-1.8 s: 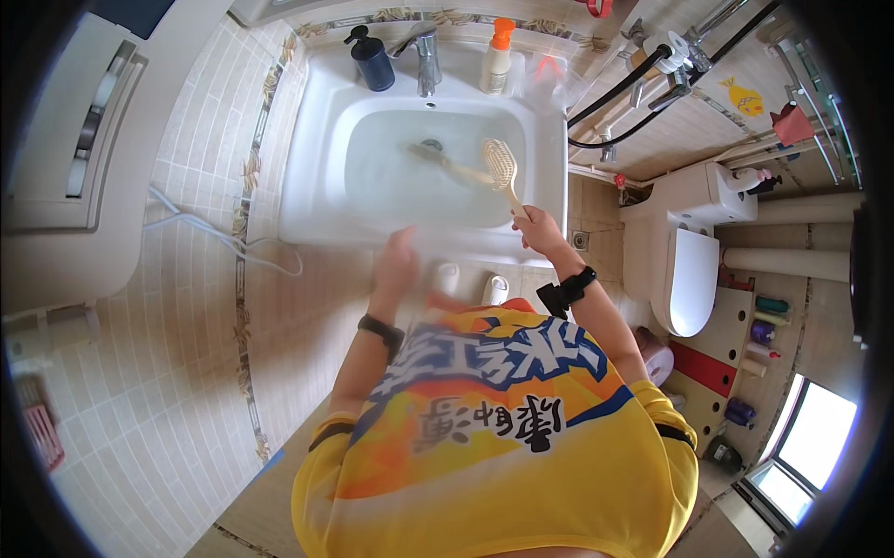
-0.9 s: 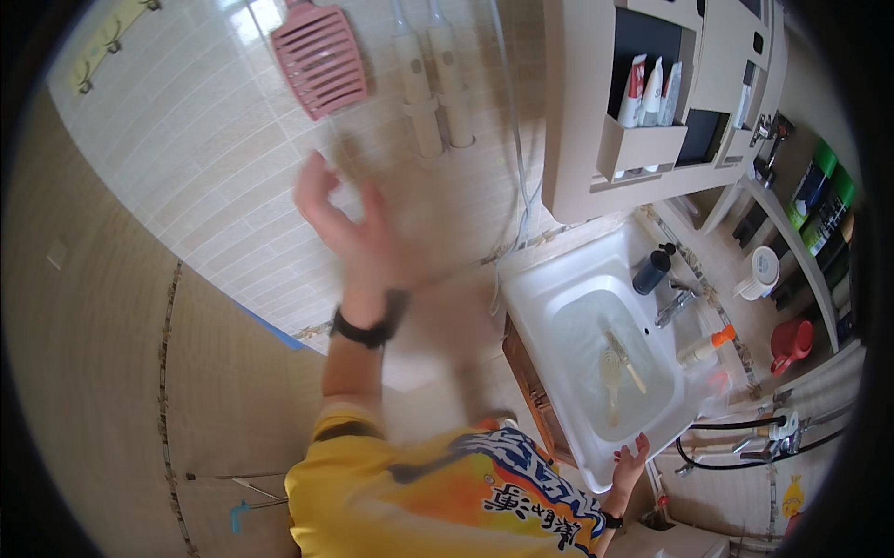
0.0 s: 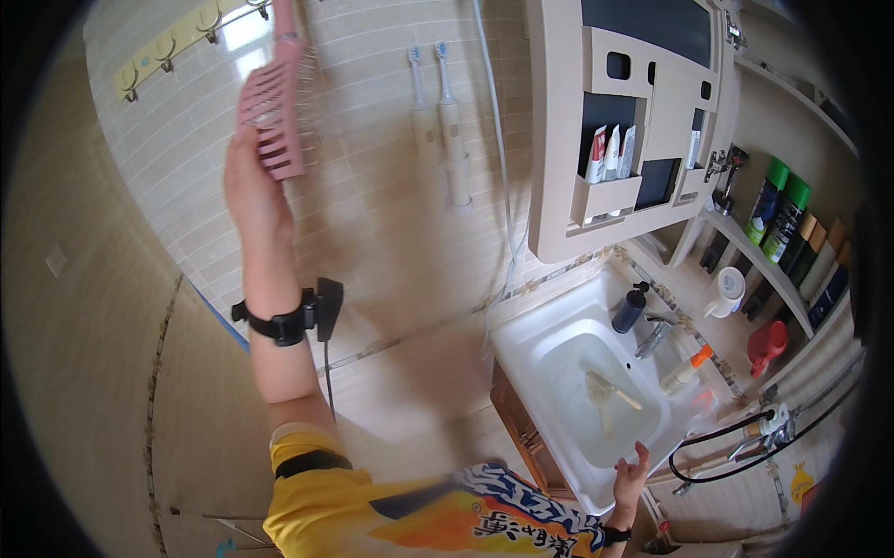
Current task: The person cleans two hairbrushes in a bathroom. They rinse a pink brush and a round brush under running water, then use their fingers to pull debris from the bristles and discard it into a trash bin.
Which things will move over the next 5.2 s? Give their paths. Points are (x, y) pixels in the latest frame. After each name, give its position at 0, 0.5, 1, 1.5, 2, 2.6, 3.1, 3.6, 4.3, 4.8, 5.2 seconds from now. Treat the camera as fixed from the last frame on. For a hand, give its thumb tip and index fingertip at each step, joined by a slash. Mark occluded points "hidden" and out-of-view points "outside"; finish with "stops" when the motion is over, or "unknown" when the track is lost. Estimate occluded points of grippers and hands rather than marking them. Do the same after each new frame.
pink vented hairbrush: (279, 98) (596, 423) (641, 424) (558, 377) (538, 364) (548, 369) (544, 369) (542, 366) (611, 401) (626, 433) (632, 420)
clump of dark hair: hidden hidden hidden hidden hidden hidden hidden hidden (649, 381) (667, 421) (660, 427)
left hand: (241, 127)/(262, 124) (557, 396)/(563, 401) (609, 418)/(628, 382) (559, 416)/(559, 419) (535, 400)/(530, 405) (540, 405)/(540, 407) (539, 403)/(535, 410) (535, 407)/(533, 408) (582, 430)/(584, 435) (592, 456)/(588, 459) (601, 448)/(595, 449)
right hand: (622, 461)/(638, 442) (675, 447)/(640, 434) (630, 487)/(632, 477) (580, 452)/(581, 447) (610, 431)/(607, 430) (618, 430)/(617, 430) (647, 325)/(638, 323) (650, 323)/(643, 322) (664, 385)/(659, 377) (673, 432)/(677, 429) (662, 439)/(664, 437)

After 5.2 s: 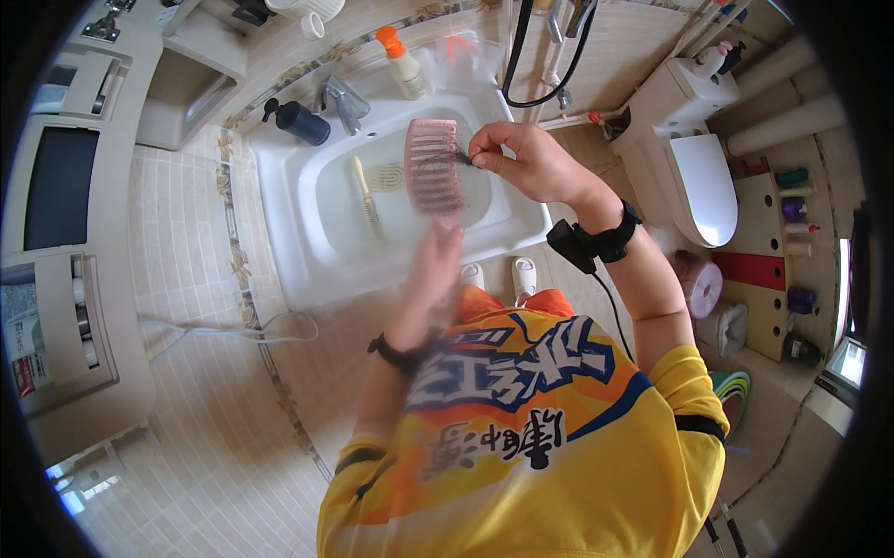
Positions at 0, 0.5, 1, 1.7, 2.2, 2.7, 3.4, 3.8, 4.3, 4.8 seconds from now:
pink vented hairbrush: (434, 176) (392, 166) (375, 161) (523, 164) (690, 260) (762, 251) (715, 170) (707, 252) (731, 265) (744, 252)
clump of dark hair: (458, 158) (463, 199) (544, 173) (536, 198) (684, 290) (729, 354) (736, 366) (731, 333) hidden hidden
left hand: (458, 231)/(458, 237) (422, 210)/(422, 209) (409, 206)/(408, 209) (513, 214)/(504, 195) (663, 293)/(657, 278) (741, 288)/(738, 280) (718, 181)/(712, 181) (700, 261)/(694, 261) (726, 278)/(720, 278) (746, 290)/(741, 284)
right hand: (480, 160)/(478, 154) (481, 206)/(480, 206) (557, 165)/(549, 165) (528, 207)/(532, 191) (685, 294)/(685, 290) (729, 361)/(730, 359) (740, 370)/(738, 370) (737, 336)/(733, 341) (735, 351)/(732, 356) (742, 300)/(736, 294)

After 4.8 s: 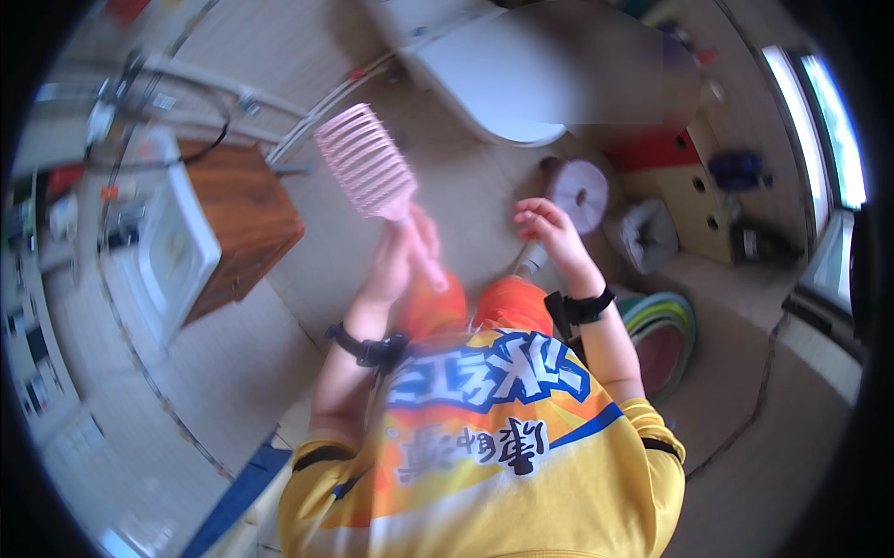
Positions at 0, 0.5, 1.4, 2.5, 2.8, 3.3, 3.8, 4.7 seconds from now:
pink vented hairbrush: (372, 170) (232, 243) (179, 220) (171, 219) (234, 156) (431, 142) (465, 241) (567, 210)
left hand: (406, 226)/(421, 213) (250, 288)/(269, 270) (189, 246)/(192, 250) (182, 238)/(182, 228) (232, 198)/(242, 183) (442, 188)/(448, 175) (498, 267)/(496, 266) (585, 233)/(582, 241)
right hand: (528, 217)/(518, 210) (301, 300)/(300, 290) (155, 203)/(156, 203) (242, 43)/(237, 45) (375, 64)/(376, 67) (656, 233)/(656, 231) (655, 248)/(655, 250) (662, 255)/(664, 251)

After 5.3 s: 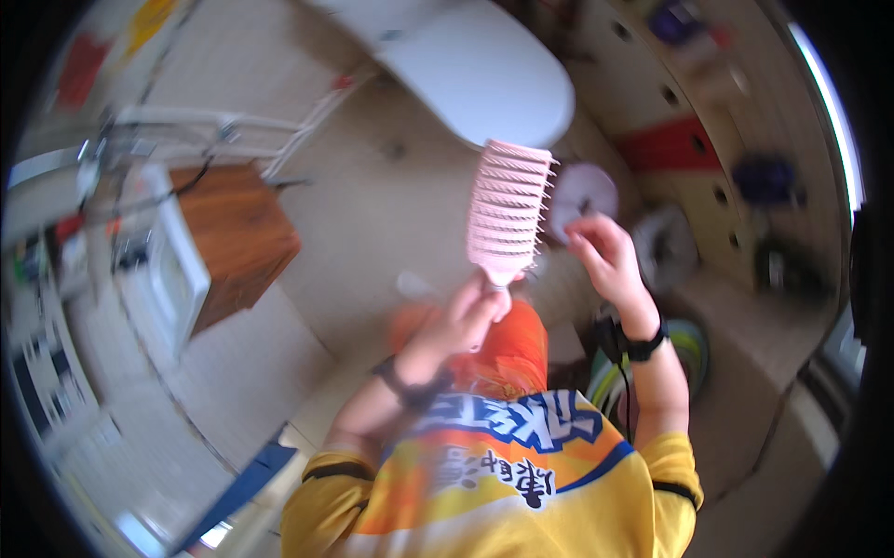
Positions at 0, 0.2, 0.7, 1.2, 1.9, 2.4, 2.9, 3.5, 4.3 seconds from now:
pink vented hairbrush: (507, 216) (317, 236) (170, 302) (168, 274) stops
cream round hairbrush: (169, 271) (169, 271) (169, 271) (169, 271) (180, 237) (138, 261) (117, 290) (117, 290) (124, 282)
left hand: (500, 292)/(519, 275) (349, 304)/(336, 264) (181, 309)/(172, 304) (192, 299)/(190, 295) (203, 255)/(204, 259) (164, 281)/(158, 281) (143, 301)/(141, 300) (141, 298)/(140, 296) (150, 293)/(148, 293)
right hand: (574, 239)/(572, 233) (485, 261)/(480, 253) (283, 263)/(280, 260) (215, 213)/(216, 211) (206, 233)/(208, 229) (159, 254)/(158, 252) (136, 274)/(130, 270) (139, 269)/(137, 271) (148, 251)/(146, 253)

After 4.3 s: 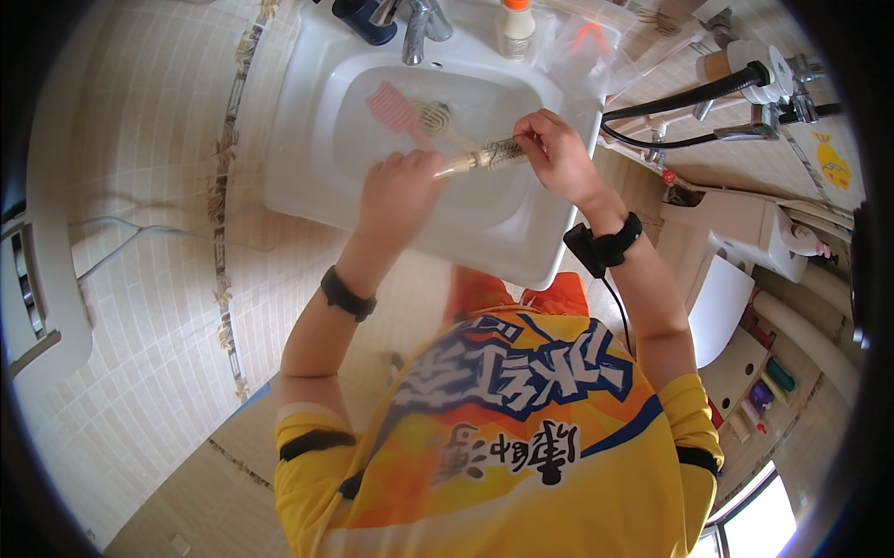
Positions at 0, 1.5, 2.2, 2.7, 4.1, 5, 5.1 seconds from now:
cream round hairbrush: (483, 156) (483, 128) (477, 130) (480, 132) (438, 128) (453, 133) (454, 135)
left hand: (437, 177)/(433, 172) (440, 209)/(457, 207) (417, 209)/(426, 192) (423, 210)/(426, 191) (409, 204)/(429, 197) (427, 227)/(454, 238) (426, 226)/(456, 239)
right hand: (525, 140)/(519, 135) (535, 108)/(530, 79) (549, 74)/(541, 70) (549, 76)/(547, 73) (546, 130)/(538, 128) (473, 163)/(472, 141) (478, 162)/(475, 146)

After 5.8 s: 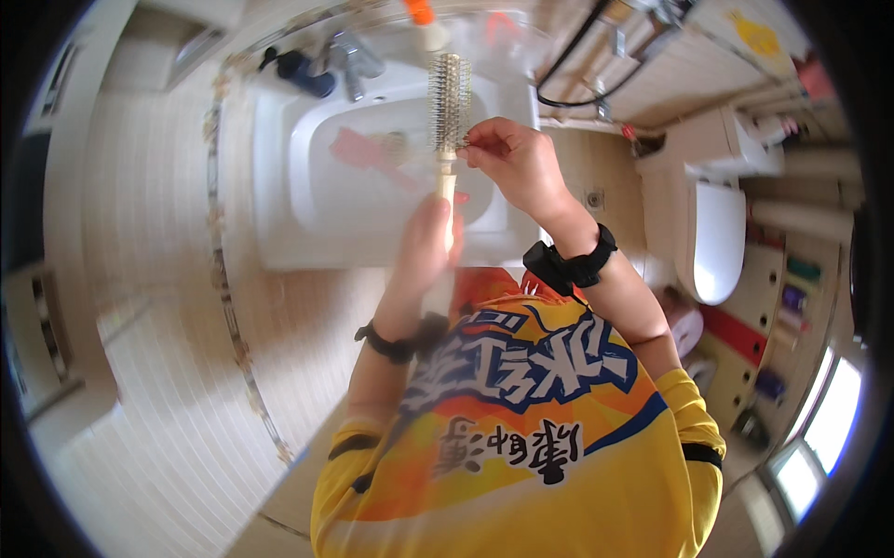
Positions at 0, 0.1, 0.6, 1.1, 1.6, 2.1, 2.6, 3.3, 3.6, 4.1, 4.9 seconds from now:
cream round hairbrush: (447, 128) (485, 131) (672, 262) (711, 374) (732, 381) (745, 389) (753, 385) (721, 255) (697, 268) (712, 286) (711, 300)
left hand: (441, 200)/(465, 202) (463, 200)/(484, 206) (626, 286)/(619, 303) (691, 373)/(679, 385) (722, 375)/(713, 384) (739, 382)/(731, 389) (748, 381)/(742, 390) (711, 267)/(705, 271) (688, 285)/(678, 286) (703, 305)/(696, 309) (704, 321)/(696, 325)
right hand: (470, 153)/(472, 142) (502, 156)/(504, 146) (677, 279)/(681, 280) (706, 390)/(715, 385) (730, 388)/(730, 389) (741, 397)/(742, 398) (743, 413)/(744, 414) (713, 403)/(713, 403) (700, 394)/(698, 393) (696, 393)/(699, 395) (701, 394)/(710, 398)

